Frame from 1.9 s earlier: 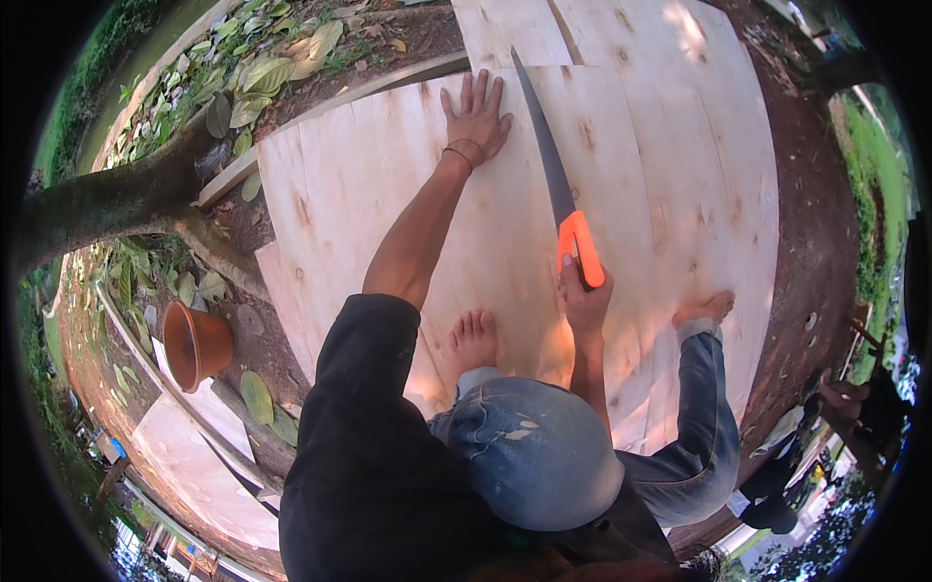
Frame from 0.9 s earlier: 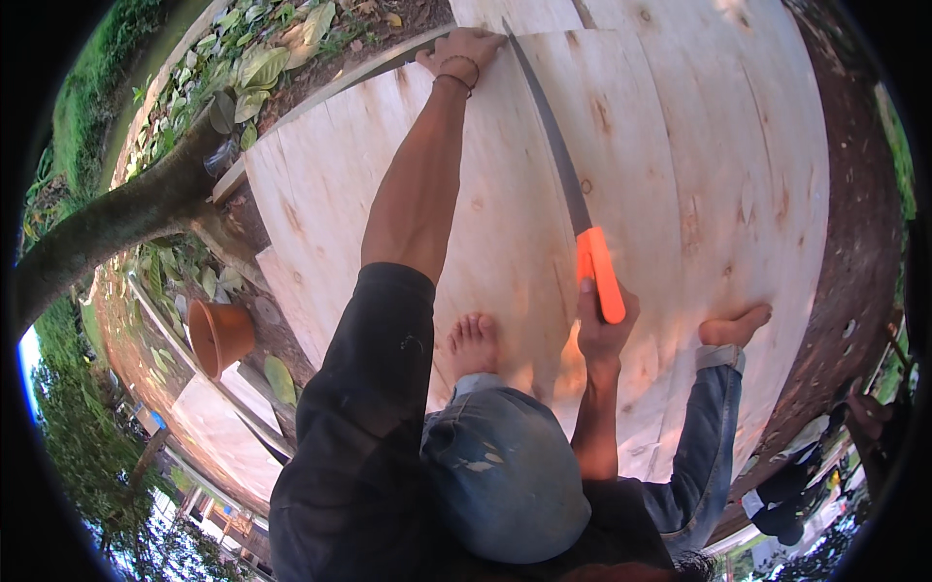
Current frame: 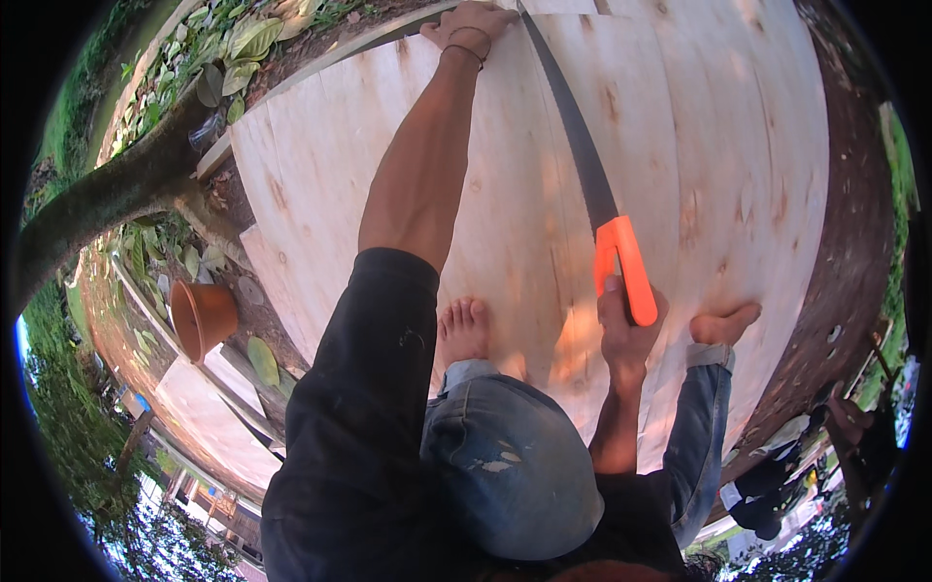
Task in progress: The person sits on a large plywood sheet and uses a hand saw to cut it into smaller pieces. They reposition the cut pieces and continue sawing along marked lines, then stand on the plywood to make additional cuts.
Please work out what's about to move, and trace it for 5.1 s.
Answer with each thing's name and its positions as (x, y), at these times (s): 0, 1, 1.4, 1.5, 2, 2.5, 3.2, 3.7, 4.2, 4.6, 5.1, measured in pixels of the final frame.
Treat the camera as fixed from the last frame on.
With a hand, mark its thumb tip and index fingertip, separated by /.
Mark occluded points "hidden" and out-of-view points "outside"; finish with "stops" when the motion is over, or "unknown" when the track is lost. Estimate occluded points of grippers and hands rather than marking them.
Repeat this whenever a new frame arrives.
hand saw with orange handle: (590, 170) (569, 120) (565, 99) (571, 107) (553, 69) (541, 34) (563, 111) (547, 62) (544, 48) (544, 37) (542, 51)
right hand: (609, 278)/(613, 301) (592, 229)/(599, 256) (588, 201)/(596, 230) (587, 209)/(595, 237) (571, 161)/(581, 187) (557, 115)/(564, 143) (580, 206)/(586, 233) (569, 152)/(578, 180) (563, 131)/(570, 156) (562, 124)/(565, 148) (556, 132)/(563, 156)

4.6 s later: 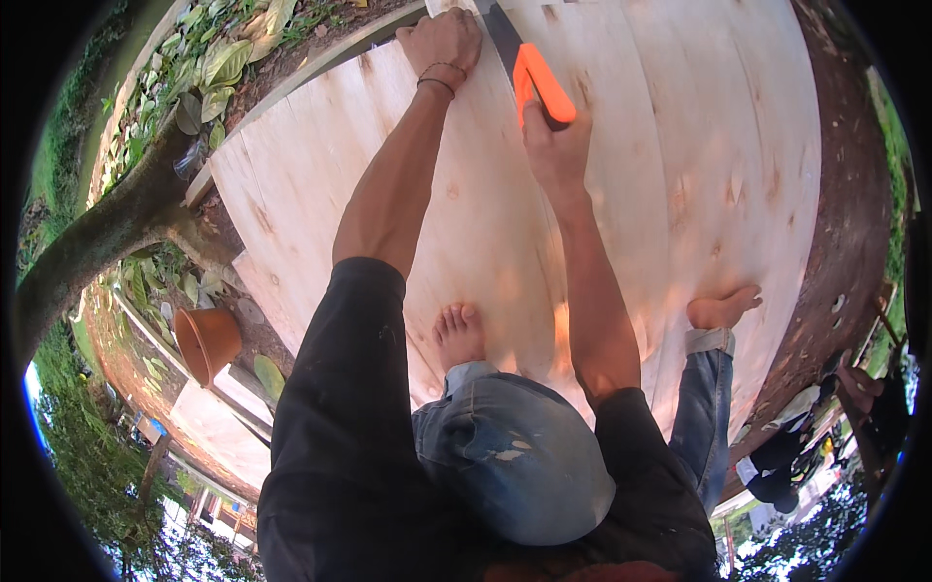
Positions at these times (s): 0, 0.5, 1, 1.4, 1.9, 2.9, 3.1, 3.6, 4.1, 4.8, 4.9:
hand saw with orange handle: (505, 33) (505, 48) (512, 69) (556, 177) (568, 202) (572, 236) (516, 57) (518, 71) (524, 97) (544, 157) (562, 235)
right hand: (533, 121)/(539, 146) (528, 131)/(538, 154) (537, 155)/(542, 173) (570, 270)/(571, 291) (582, 283)/(579, 300) (577, 302)/(577, 310) (540, 133)/(548, 158) (534, 152)/(542, 170) (541, 182)/(551, 205) (560, 240)/(562, 257) (574, 321)/(572, 332)

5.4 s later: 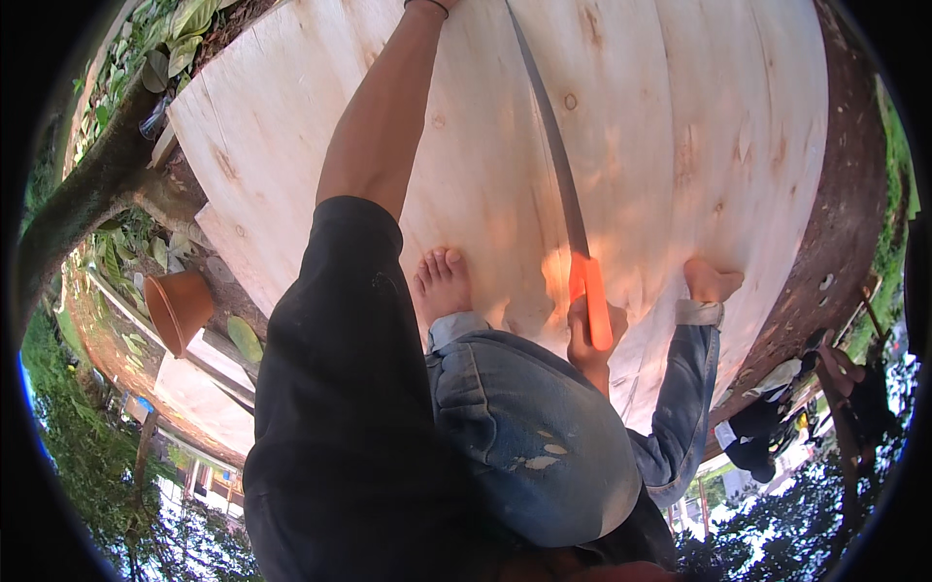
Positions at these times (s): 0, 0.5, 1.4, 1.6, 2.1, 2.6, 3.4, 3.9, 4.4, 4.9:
hand saw with orange handle: (571, 208) (572, 194) (550, 138) (573, 234) (572, 237) (574, 254) (550, 145) (542, 151) (556, 153) (562, 141)
left hand: outside outside outside outside outside outside outside (412, 200)/(372, 164) (421, 202)/(381, 167) (422, 193)/(384, 160)
right hand: (576, 303)/(575, 313) (583, 290)/(580, 303) (565, 223)/(571, 244) (578, 315)/(580, 327) (577, 312)/(579, 324) (582, 336)/(582, 349) (562, 232)/(566, 251) (551, 234)/(553, 247) (555, 234)/(563, 251) (569, 225)/(570, 239)

